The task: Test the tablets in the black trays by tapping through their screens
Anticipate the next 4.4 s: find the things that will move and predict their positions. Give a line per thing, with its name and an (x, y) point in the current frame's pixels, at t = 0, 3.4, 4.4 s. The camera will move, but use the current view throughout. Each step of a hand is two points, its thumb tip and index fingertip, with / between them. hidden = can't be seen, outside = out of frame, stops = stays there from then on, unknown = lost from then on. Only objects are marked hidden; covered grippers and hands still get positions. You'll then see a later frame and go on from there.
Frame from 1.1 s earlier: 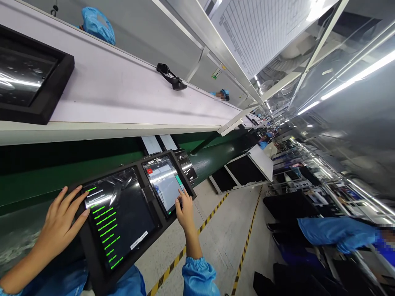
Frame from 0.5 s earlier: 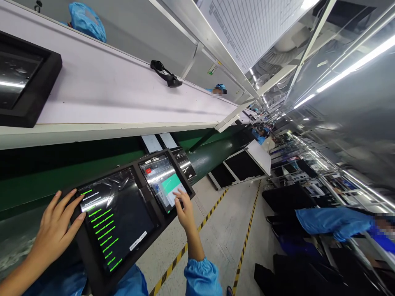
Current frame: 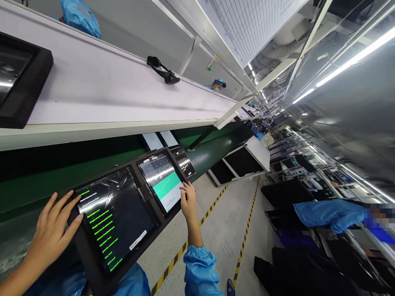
black tray with two tablets: (133, 210) (128, 196) (132, 193)
left hand: (78, 216)/(79, 197) (67, 216)/(65, 192) (74, 216)/(74, 193)
right hand: (183, 190)/(178, 189) (166, 176)/(161, 177) (171, 179)/(164, 179)

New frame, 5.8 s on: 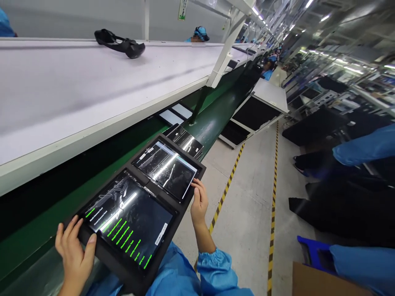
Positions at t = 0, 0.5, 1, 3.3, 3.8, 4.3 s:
black tray with two tablets: (142, 200) (130, 214) (135, 219) outside hidden hidden
right hand: (198, 189)/(190, 185) (181, 195)/(179, 187) (192, 180)/(202, 171) (83, 188)/(94, 182) unknown

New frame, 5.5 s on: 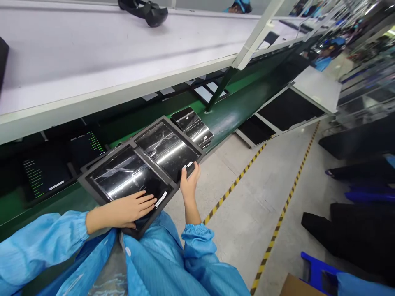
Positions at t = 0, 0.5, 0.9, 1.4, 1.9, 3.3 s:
black tray with two tablets: (146, 169) (150, 171) (151, 173) (149, 175) (147, 173) (150, 176)
left hand: (134, 229)/(155, 208) (130, 159)/(134, 152) (132, 154)/(135, 152) (133, 156)/(135, 155) (132, 157)/(135, 153) (136, 184)/(140, 171)
right hand: (186, 169)/(194, 163) (188, 150)/(191, 143) (169, 136)/(172, 131) (162, 128)/(166, 126) (165, 129)/(169, 125) (168, 159)/(164, 154)

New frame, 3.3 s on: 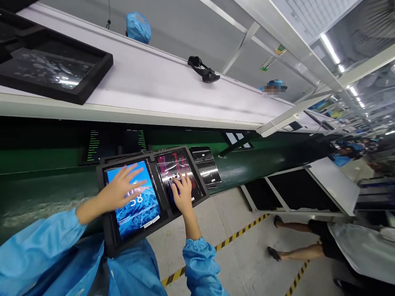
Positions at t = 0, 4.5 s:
left hand: (138, 195)/(146, 185) (176, 163)/(169, 153)
right hand: (174, 185)/(172, 179) (177, 205)/(193, 208)

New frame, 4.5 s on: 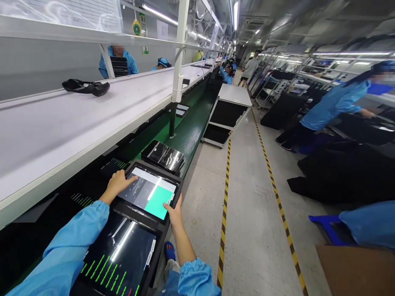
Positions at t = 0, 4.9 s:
black tray with two tablets: (134, 220) (56, 276)
right hand: (166, 204)/(179, 192) (95, 197)/(111, 197)

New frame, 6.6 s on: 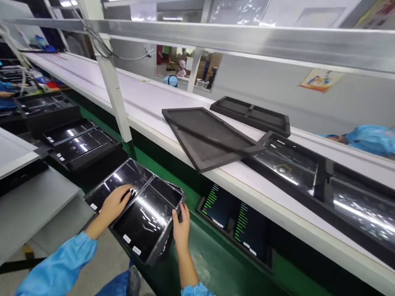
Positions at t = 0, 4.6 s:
left hand: (130, 194)/(132, 189) outside
right hand: (175, 212)/(179, 205) outside

